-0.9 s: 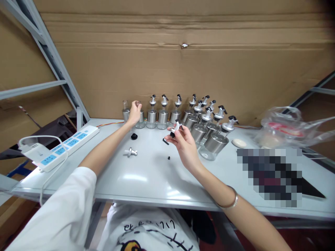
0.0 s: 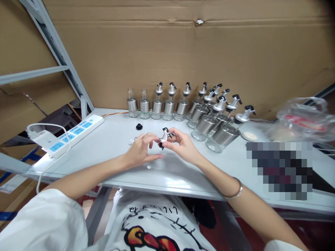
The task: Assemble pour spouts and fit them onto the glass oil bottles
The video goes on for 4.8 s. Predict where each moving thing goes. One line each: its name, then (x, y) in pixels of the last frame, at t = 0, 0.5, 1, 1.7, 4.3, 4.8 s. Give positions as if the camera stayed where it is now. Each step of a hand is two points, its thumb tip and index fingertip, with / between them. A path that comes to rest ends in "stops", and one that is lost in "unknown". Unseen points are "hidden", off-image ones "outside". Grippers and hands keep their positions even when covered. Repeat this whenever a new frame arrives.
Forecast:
silver pour spout: (164, 137) (161, 151) (157, 159) (161, 166) (167, 163) (167, 167)
black spout lever: hidden (162, 143) (162, 153) (168, 144) (174, 133) (174, 133)
left hand: (164, 158)/(161, 141) (160, 167)/(164, 152) (165, 173)/(158, 164) (161, 170)/(156, 172) (166, 175)/(169, 169) (165, 176)/(171, 173)
right hand: (161, 144)/(165, 139) (163, 151)/(164, 146) (157, 161)/(159, 148) (173, 140)/(165, 143) (307, 154)/(315, 168) (310, 152)/(307, 160)

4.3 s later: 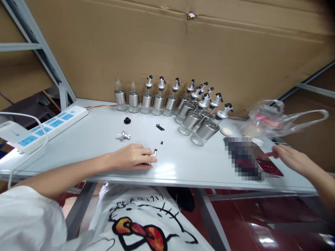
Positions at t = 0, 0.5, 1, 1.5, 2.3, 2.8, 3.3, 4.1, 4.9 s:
silver pour spout: (153, 156) (154, 159) (153, 158) (153, 157) (149, 145) (148, 149) (148, 149) (143, 137) (144, 138)
small black spout tip: (155, 151) (156, 154) (156, 153) (155, 152) hidden hidden hidden hidden (162, 142)
left hand: (152, 167)/(155, 162) (151, 168)/(157, 165) (151, 167)/(156, 165) (150, 166)/(156, 164) (146, 153)/(146, 151) (147, 155)/(147, 154) (141, 157)/(146, 149) (140, 131)/(141, 136) (143, 132)/(142, 137)
right hand: (266, 146)/(270, 157) (268, 144)/(265, 150) (264, 146)/(265, 151) unknown

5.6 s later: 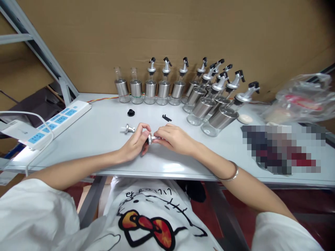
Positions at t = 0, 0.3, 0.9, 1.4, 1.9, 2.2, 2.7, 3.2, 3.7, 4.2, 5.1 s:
silver pour spout: (152, 139) (151, 133) (154, 134) (152, 133) (161, 121) (167, 116) (168, 116) (167, 117) (165, 118) (153, 138) (134, 132)
black rubber stopper: hidden hidden (149, 133) (146, 132) (135, 113) (129, 102) (125, 111) (124, 113) stops
left hand: (149, 130)/(149, 134) (150, 125)/(147, 140) (153, 130)/(147, 137) (151, 140)/(143, 134) (136, 118)/(136, 112) (126, 105)/(131, 100) (123, 112)/(125, 109) (120, 112)/(123, 112) (129, 111)/(130, 103) (146, 133)/(149, 135) (139, 135)/(138, 132)
right hand: (154, 141)/(156, 140) (155, 134)/(157, 135) (155, 135)/(163, 139) (155, 128)/(163, 142) (162, 118)/(170, 131) (168, 113)/(173, 125) (169, 112)/(173, 125) (167, 113)/(171, 126) (166, 118)/(166, 128) (156, 129)/(159, 146) (187, 97)/(182, 107)

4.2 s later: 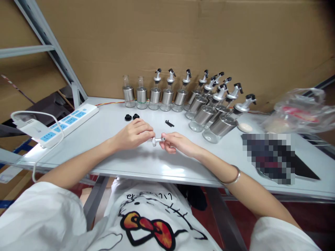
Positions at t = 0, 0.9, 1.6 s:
silver pour spout: (157, 141) (138, 135) (136, 136)
left hand: (151, 136)/(154, 138) (144, 138)/(142, 135) (139, 141)/(139, 141)
right hand: (161, 132)/(163, 148) (190, 104)/(185, 114) (180, 115)/(179, 118)

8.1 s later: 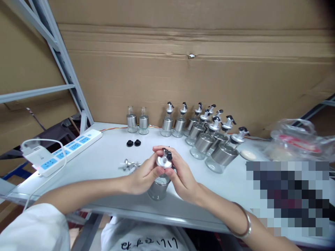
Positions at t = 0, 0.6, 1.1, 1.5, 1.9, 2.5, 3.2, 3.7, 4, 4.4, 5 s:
glass oil bottle with steel sleeve: (159, 185) (158, 192) (161, 188) (161, 187) (158, 156) (157, 124) stops
silver pour spout: (165, 160) (164, 163) (172, 136) (153, 154) (153, 154) (153, 154) (153, 154) (159, 150) (167, 155) (160, 168) (158, 174)
black spout lever: hidden hidden hidden hidden hidden hidden hidden hidden hidden (163, 156) (157, 162)
left hand: (163, 167)/(174, 154) (163, 175)/(172, 160) (163, 176)/(176, 158) (166, 176)/(172, 164) (164, 138)/(166, 132) (160, 109)/(164, 107) (160, 116)/(163, 110) (157, 154)/(159, 149) (166, 163)/(168, 151) (160, 180)/(159, 166) (163, 184)/(160, 175)
right hand: (168, 171)/(155, 154) (168, 176)/(155, 160) (181, 144)/(172, 147) (184, 136)/(181, 142) (194, 132)/(189, 138) (191, 133)/(186, 139) (193, 134)/(187, 137) (189, 136)/(185, 138) (188, 138)/(185, 137) (165, 165)/(160, 152) (164, 169)/(155, 168)

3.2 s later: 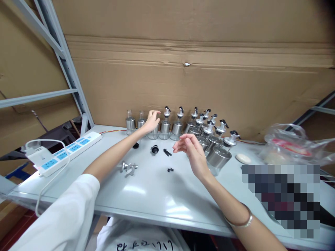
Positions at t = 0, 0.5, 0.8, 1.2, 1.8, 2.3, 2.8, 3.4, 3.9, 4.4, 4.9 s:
silver pour spout: (154, 149) (155, 151) (161, 155) (154, 166) (152, 173) (150, 171) (154, 179) (155, 180) (157, 187) (153, 168) (152, 166)
black spout lever: hidden hidden hidden (158, 157) (153, 163) (154, 161) (161, 175) (155, 172) (171, 146) (171, 152) (169, 153)
left hand: (158, 119)/(161, 114) (154, 156)/(157, 152) (162, 164)/(164, 153) (156, 180)/(155, 167) (158, 185)/(155, 176) (154, 182)/(153, 175) (156, 191)/(152, 181) (163, 193)/(149, 191) (161, 202)/(162, 190) (160, 175)/(155, 172) (159, 169)/(155, 168)
right hand: (186, 137)/(181, 140) (183, 139)/(180, 141) (181, 140)/(180, 140) (160, 165)/(156, 154) (160, 170)/(151, 169) (159, 167)/(158, 173) (156, 182)/(154, 170) (156, 177)/(161, 178) (175, 148)/(174, 151) (175, 155)/(171, 153) (172, 157)/(170, 156)

